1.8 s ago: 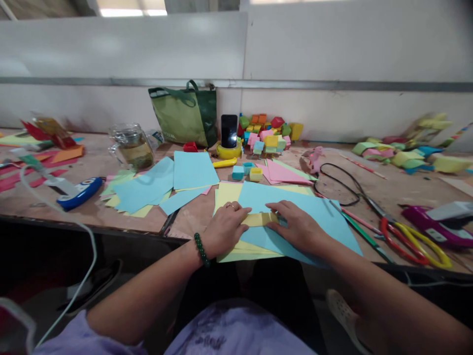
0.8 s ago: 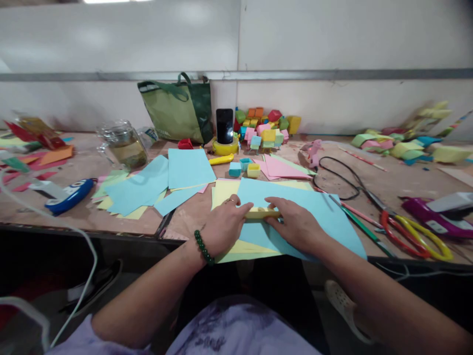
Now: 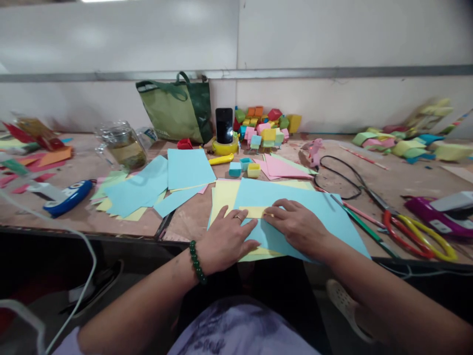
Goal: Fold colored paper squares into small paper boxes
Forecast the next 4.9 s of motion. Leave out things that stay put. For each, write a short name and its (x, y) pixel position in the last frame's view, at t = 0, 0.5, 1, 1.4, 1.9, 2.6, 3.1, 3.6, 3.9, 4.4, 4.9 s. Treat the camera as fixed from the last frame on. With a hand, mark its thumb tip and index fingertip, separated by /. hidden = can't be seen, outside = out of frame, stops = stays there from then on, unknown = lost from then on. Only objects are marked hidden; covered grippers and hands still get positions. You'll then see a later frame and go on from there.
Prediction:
folded yellow paper: (254, 212) (257, 213) (259, 228) (271, 237) (273, 218) (255, 228) (267, 204) (257, 208) (256, 217) (252, 226) (252, 229)
left hand: (258, 240)/(258, 221) (247, 245)/(250, 224) (242, 221)/(254, 218) (245, 230)/(266, 228) (249, 229)/(249, 213) (255, 220)/(258, 230) (256, 199)/(256, 207) (253, 207)/(258, 205) (251, 214)/(260, 215) (238, 222)/(250, 217) (238, 230)/(239, 229)
right hand: (276, 221)/(264, 220) (279, 213)/(274, 204) (265, 236)/(270, 232) (272, 233)/(262, 227) (274, 227)/(276, 226) (267, 233)/(269, 219) (284, 196)/(276, 178) (272, 203)/(269, 186) (268, 196)/(266, 204) (279, 220)/(258, 223) (278, 220)/(257, 225)

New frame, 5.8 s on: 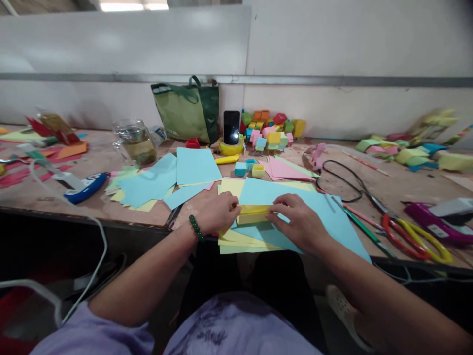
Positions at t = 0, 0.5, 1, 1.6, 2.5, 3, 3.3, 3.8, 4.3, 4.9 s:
folded yellow paper: (253, 214) (253, 210) (252, 211) (250, 225) (261, 231) (263, 220) (269, 163) (258, 157) stops
left hand: (240, 205)/(233, 212) (241, 222)/(252, 217) (245, 226)/(242, 204) (259, 244)/(250, 220) (253, 232)/(255, 221) (259, 243)/(263, 221) (263, 155)/(259, 170) (248, 157)/(252, 159) (256, 164)/(256, 162) (257, 162)/(255, 166)
right hand: (268, 214)/(267, 214) (262, 215)/(267, 204) (262, 219)/(262, 210) (258, 232)/(254, 222) (285, 239)/(269, 239) (283, 230)/(272, 226) (284, 151)/(279, 160) (263, 160)/(261, 160) (266, 159)/(266, 163) (263, 161)/(264, 163)

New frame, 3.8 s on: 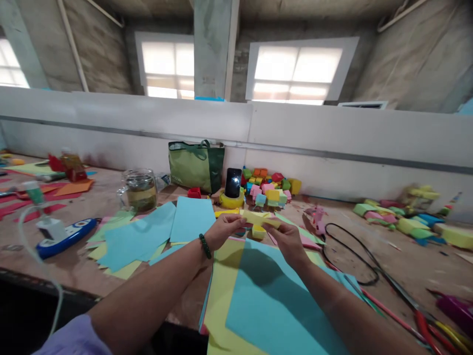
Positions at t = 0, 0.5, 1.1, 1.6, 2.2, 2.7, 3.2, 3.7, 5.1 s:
folded yellow paper: (259, 220) (258, 219) (258, 220) (257, 221) (257, 224) (257, 227) (255, 225) (251, 226) (267, 236)
left hand: (249, 221)/(252, 220) (256, 230)/(256, 225) (258, 228)/(256, 230) (257, 227)/(252, 215) (255, 222)/(252, 225) (254, 224)/(250, 227) (251, 218)/(252, 223) (254, 219)/(250, 226) (259, 240)/(267, 236)
right hand: (263, 225)/(261, 224) (267, 225)/(267, 228) (264, 228)/(265, 228) (265, 228)/(271, 211) (263, 227)/(260, 225) (261, 231)/(261, 226) (263, 228)/(262, 221) (261, 248)/(251, 230) (268, 241)/(268, 232)

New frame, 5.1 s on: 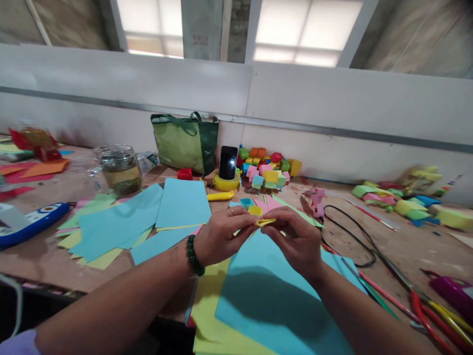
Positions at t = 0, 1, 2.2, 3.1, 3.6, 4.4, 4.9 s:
folded yellow paper: (265, 223) (258, 234) (257, 240) (257, 235) (258, 235) (257, 241) (256, 250)
left hand: (255, 227)/(264, 223) (255, 231)/(251, 238) (262, 227)/(253, 233) (256, 227)/(259, 229) (261, 224)/(263, 225) (259, 226)/(259, 230) (258, 226)/(256, 237)
right hand: (265, 227)/(266, 218) (262, 228)/(260, 223) (260, 228)/(260, 228) (263, 219)/(266, 223) (264, 217)/(268, 221) (260, 223)/(262, 224) (261, 225)/(263, 229)

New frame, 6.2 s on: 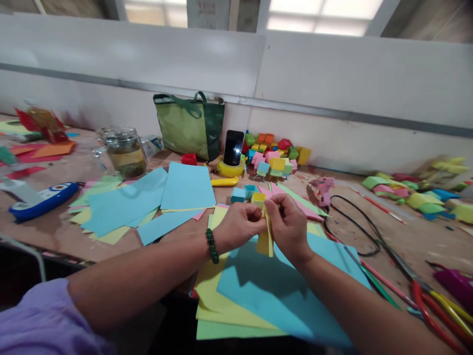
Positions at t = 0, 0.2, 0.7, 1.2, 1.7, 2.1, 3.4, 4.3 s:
folded yellow paper: (266, 233) (267, 229) (268, 223) (267, 222) (259, 213) (265, 212) (268, 208) (269, 214)
left hand: (269, 222)/(255, 228) (266, 222)/(259, 231) (262, 220)/(253, 230) (262, 220)/(258, 230) (262, 215)/(265, 212) (262, 208)/(255, 218) (258, 206)/(258, 208) (255, 207)/(260, 200)
right hand: (267, 200)/(269, 207) (267, 198)/(270, 204) (269, 197)/(275, 201) (262, 212)/(268, 206) (268, 211)/(266, 208) (270, 208)/(273, 205) (273, 200)/(279, 199) (267, 207)/(264, 204)

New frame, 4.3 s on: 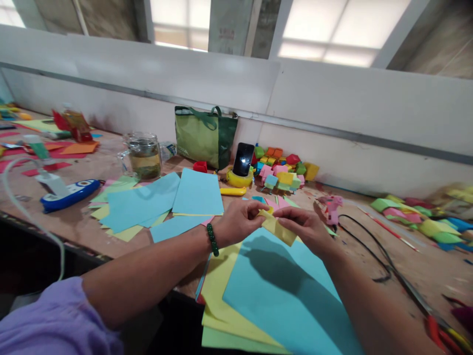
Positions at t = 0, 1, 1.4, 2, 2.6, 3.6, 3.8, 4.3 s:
folded yellow paper: (277, 227) (269, 227) (271, 234) (271, 239) (267, 241) (270, 239) stops
left hand: (264, 219)/(269, 212) (284, 224)/(286, 242) (285, 229)/(285, 253) (284, 234)/(284, 257) (286, 235)/(285, 255) (284, 234)/(279, 245) (282, 234)/(278, 243) (282, 239)/(279, 249)
right hand: (276, 220)/(273, 216) (280, 220)/(282, 213) (280, 223)/(285, 228) (274, 225)/(278, 229) (278, 218)/(277, 226) (281, 230)/(282, 227) (281, 225)/(281, 225) (279, 225)/(281, 221)

